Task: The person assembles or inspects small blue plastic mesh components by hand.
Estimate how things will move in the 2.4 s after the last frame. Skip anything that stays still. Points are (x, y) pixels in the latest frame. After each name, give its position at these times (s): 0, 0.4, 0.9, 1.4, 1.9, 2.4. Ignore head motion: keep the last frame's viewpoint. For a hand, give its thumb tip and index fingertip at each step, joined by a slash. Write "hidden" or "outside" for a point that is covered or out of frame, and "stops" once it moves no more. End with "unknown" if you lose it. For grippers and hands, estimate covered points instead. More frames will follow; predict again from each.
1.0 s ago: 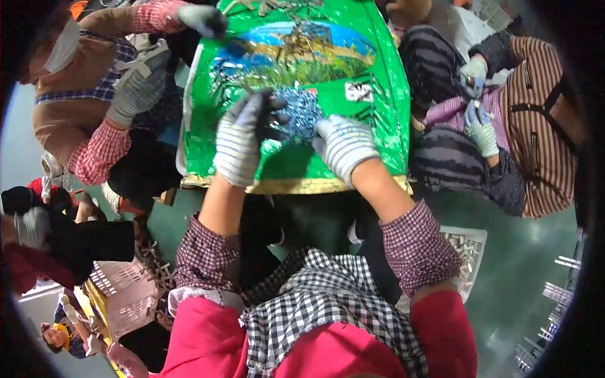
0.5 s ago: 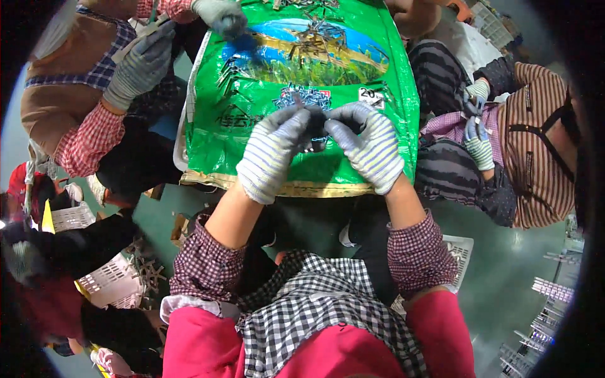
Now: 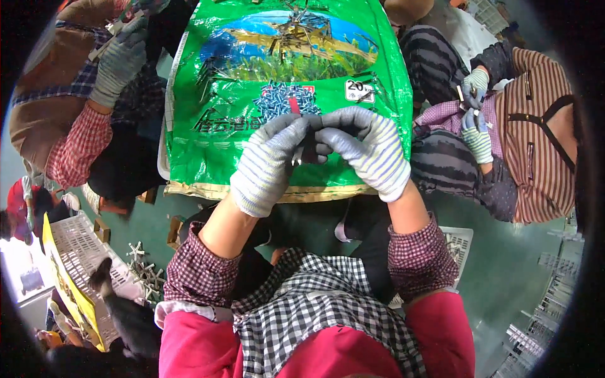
flat metal strip piece: (301, 134) (315, 139) (310, 146) stops
left hand: (301, 121)/(319, 122) (315, 123)/(329, 120) (316, 131)/(328, 134) (307, 128)/(322, 117) (311, 137)/(318, 113) (315, 137)/(318, 113)
right hand: (326, 133)/(323, 127) (338, 128)/(336, 115) (327, 138)/(327, 114) (324, 141)/(322, 135) (317, 139)/(319, 134) (315, 144)/(321, 124)

